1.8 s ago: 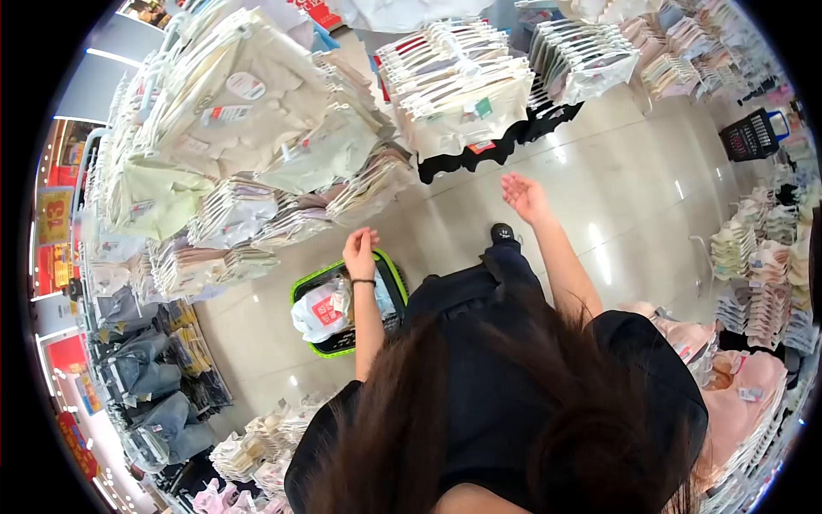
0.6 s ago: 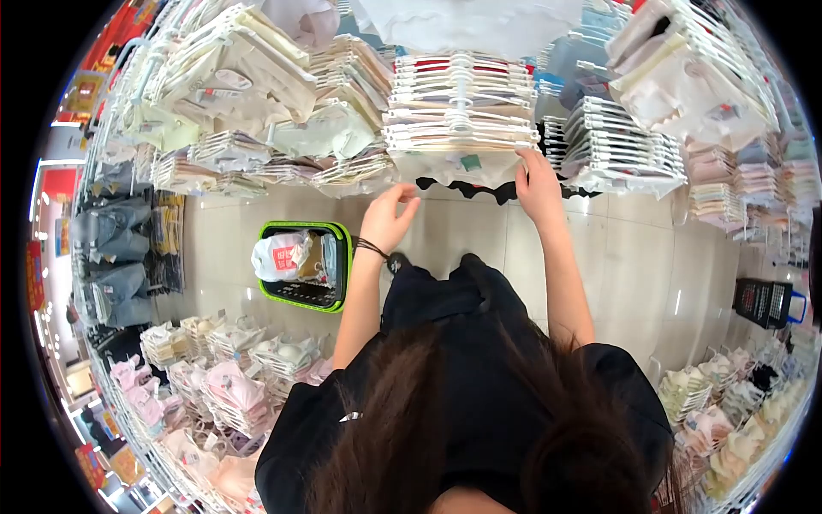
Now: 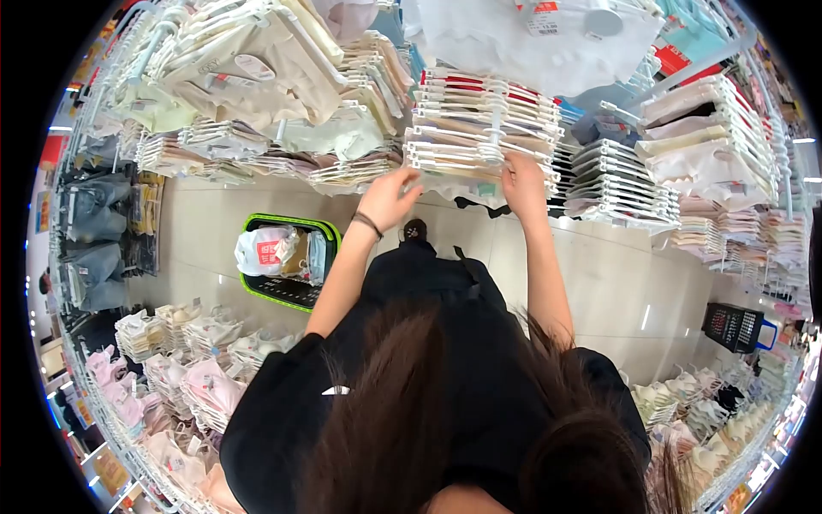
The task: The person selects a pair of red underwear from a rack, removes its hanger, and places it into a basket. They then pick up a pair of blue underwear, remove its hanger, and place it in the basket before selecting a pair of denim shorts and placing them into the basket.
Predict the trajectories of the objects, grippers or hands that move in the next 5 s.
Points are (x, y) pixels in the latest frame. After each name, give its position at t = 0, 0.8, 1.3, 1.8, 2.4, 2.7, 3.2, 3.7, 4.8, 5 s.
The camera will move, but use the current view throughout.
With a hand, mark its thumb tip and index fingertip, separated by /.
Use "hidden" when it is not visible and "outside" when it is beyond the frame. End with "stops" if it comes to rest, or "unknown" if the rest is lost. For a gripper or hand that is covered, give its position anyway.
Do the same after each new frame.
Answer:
red underwear: (482, 84) (482, 84) (482, 84) (482, 84) (490, 94) (483, 98) (487, 97) (522, 104) (505, 75) (440, 105)
white plastic clip hanger: hidden hidden (490, 89) (490, 89) (490, 89) hidden hidden hidden (608, 96) (544, 103)
left hand: (420, 189)/(416, 177) (461, 111)/(467, 85) (454, 126)/(469, 104) (460, 132)/(468, 109) (473, 92)/(468, 81) (472, 95)/(464, 95) (475, 104)/(461, 106) (476, 92)/(467, 90) (457, 76)/(463, 53) (406, 73)/(423, 71)
right hand: (509, 170)/(507, 156) (510, 181)/(505, 150) (521, 127)/(514, 102) (515, 136)/(513, 111) (516, 146)/(514, 119) (517, 148)/(515, 121) (523, 123)/(522, 112) (552, 119)/(553, 117) (615, 146)/(606, 146) (543, 134)/(537, 140)

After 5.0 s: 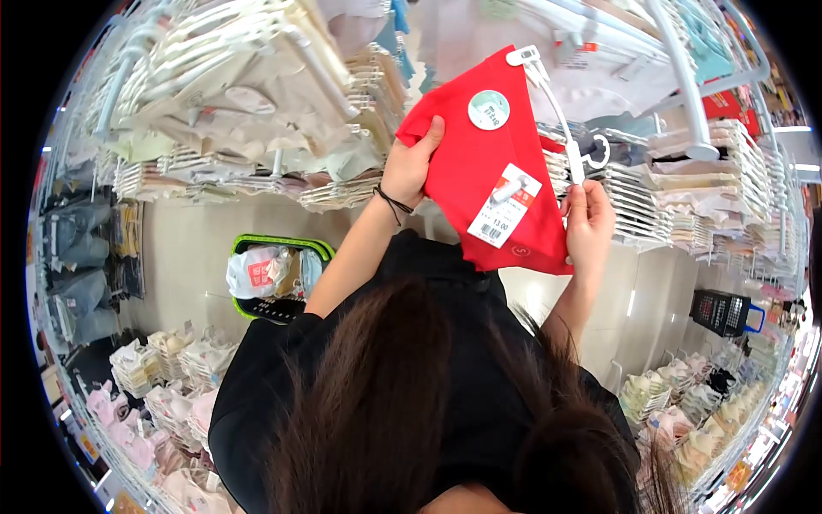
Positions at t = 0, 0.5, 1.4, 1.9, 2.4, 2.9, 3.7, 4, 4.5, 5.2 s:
red underwear: (488, 167) (429, 190) (477, 194) (435, 259) (369, 293) (337, 309) (303, 304) (317, 329) (338, 334) (337, 321)
white plastic clip hanger: (569, 144) (517, 147) (530, 143) (461, 218) (375, 247) (308, 313) (268, 333) (278, 318) (297, 338) (281, 353)
left hand: (438, 116)/(452, 110) (349, 185)/(349, 176) (427, 218)/(431, 221) (379, 293)/(387, 268) (290, 303)/(305, 284) (262, 347)/(252, 344) (271, 362)/(273, 355) (274, 344)/(267, 344) (287, 357)/(275, 346) (254, 355)/(253, 345)
right hand: (576, 187)/(569, 192) (528, 183)/(524, 188) (551, 182)/(549, 189) (501, 244)/(504, 248) (408, 274)/(415, 277) (326, 314)/(328, 305) (282, 318)/(272, 292) (292, 332)/(284, 317) (303, 340)/(298, 335) (300, 325)/(297, 318)

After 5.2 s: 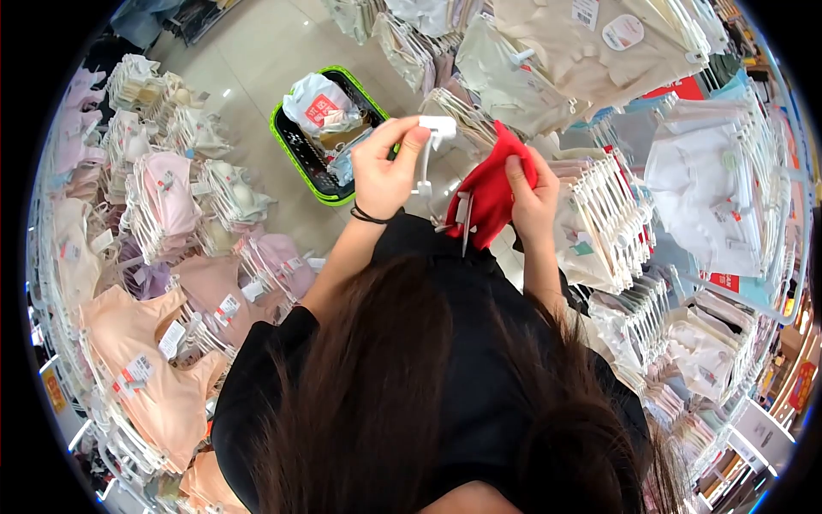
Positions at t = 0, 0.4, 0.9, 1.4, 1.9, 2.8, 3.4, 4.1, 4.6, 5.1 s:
red underwear: (488, 193) (476, 209) (511, 187) (466, 191) (409, 174) (347, 70) (317, 45) (274, 52) (272, 40) (281, 39)
white plastic clip hanger: (426, 161) (501, 150) (526, 153) (534, 122) (457, 93) (318, 127) (274, 81) hidden hidden hidden
left hand: (426, 130)/(425, 122) (490, 157)/(492, 139) (451, 170)/(441, 170) (471, 142)/(459, 154) (387, 145)/(388, 149) (317, 144)/(306, 145) (301, 69)/(305, 71) (271, 69)/(273, 69) (272, 95)/(272, 87) (260, 94)/(256, 101)
right hand: (505, 160)/(502, 153) (464, 170)/(459, 160) (589, 143)/(566, 129) (456, 186)/(462, 165) (407, 167)/(406, 157) (344, 64)/(345, 61) (294, 18)/(285, 40) (263, 27)/(267, 33) (276, 1)/(274, 8) outside

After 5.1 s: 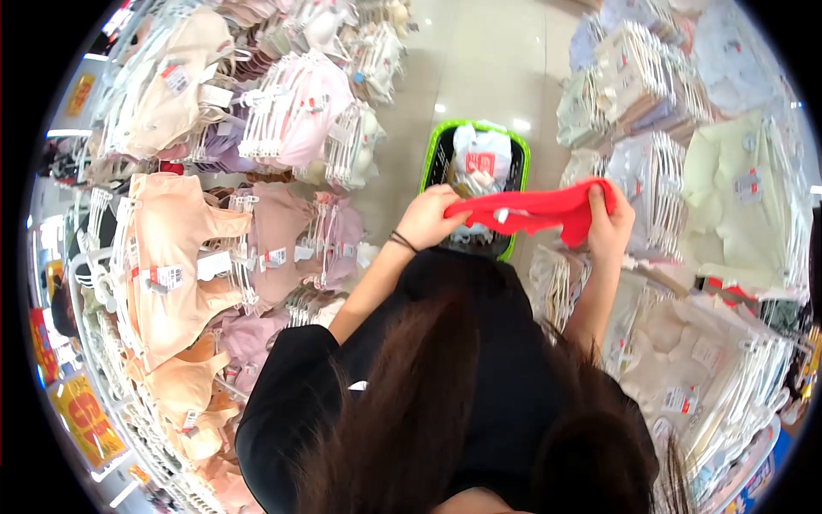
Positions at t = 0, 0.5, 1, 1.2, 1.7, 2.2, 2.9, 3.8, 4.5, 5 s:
red underwear: (533, 209) (543, 215) (531, 258) (500, 236) (472, 207) (443, 187) (468, 209) (488, 230) (492, 233) (454, 239)
left hand: (467, 214)/(458, 210) (455, 250)/(449, 226) (517, 269)/(535, 249) (502, 222)/(511, 211) (453, 205)/(463, 194) (411, 170)/(403, 161) (439, 226)/(422, 210) (451, 257)/(441, 246) (454, 255)/(452, 234) (399, 215)/(427, 201)
right hand: (592, 184)/(583, 182) (652, 193)/(639, 192) (571, 216)/(538, 222) (522, 172)/(483, 171) (496, 175)/(490, 143) (501, 172)/(497, 168) (512, 170)/(510, 167) (543, 198)/(540, 197) (541, 206)/(541, 204) (539, 193)/(488, 191)

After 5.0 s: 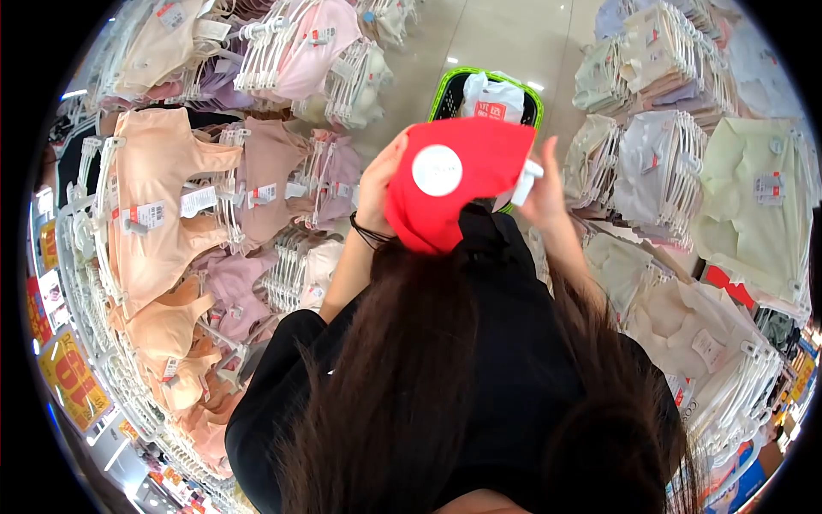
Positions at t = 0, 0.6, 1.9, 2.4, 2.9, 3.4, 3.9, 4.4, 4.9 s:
red underwear: (456, 177) (450, 171) (481, 160) (499, 154) (492, 142) (498, 130) stops
left hand: (396, 138)/(430, 127) (412, 133)/(426, 127) (504, 177)/(507, 158) (496, 154)/(491, 135) (491, 127)/(493, 129) (479, 126)/(476, 129) (471, 143)/(472, 144) (453, 172)/(454, 177) (504, 290)/(505, 288)
right hand: (556, 137)/(499, 130) (481, 162)/(475, 138) (506, 142)/(495, 148) (507, 140)/(504, 139) (487, 143)/(488, 132) (511, 141)/(510, 131) (503, 168)/(503, 167) (491, 242)/(490, 238) (507, 344)/(510, 338)

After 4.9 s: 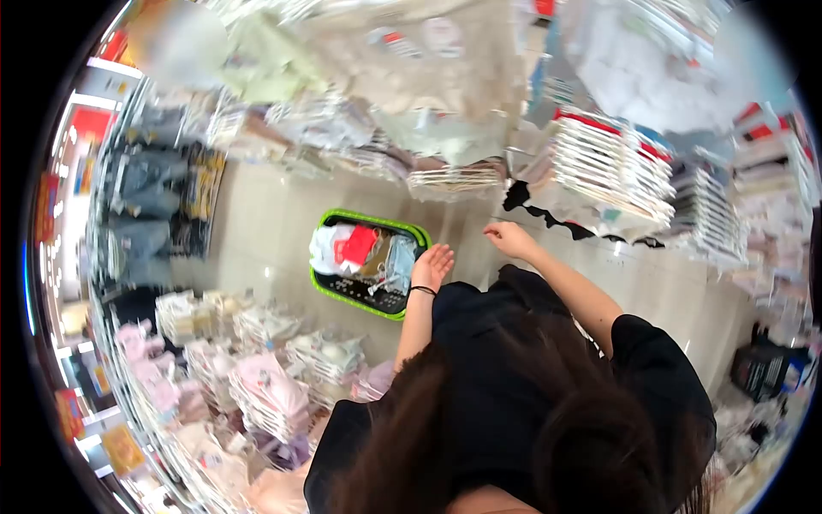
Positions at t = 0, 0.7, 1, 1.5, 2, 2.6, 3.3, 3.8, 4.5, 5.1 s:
left hand: (432, 248)/(438, 244) (524, 237)/(526, 237) (545, 239)/(548, 240) (543, 240)/(546, 241) (643, 274)/(643, 272) (657, 286)/(657, 283) (628, 288)/(629, 284) (570, 284)/(572, 279) (439, 271)/(443, 266) (380, 320)/(382, 315)
right hand: (488, 235)/(485, 232) (584, 298)/(583, 293) (591, 307)/(590, 301) (609, 303)/(606, 298) (687, 327)/(684, 322) (694, 322)/(690, 317) (676, 309)/(672, 305) (646, 285)/(640, 281) (542, 255)/(534, 252) (455, 266)/(450, 266)

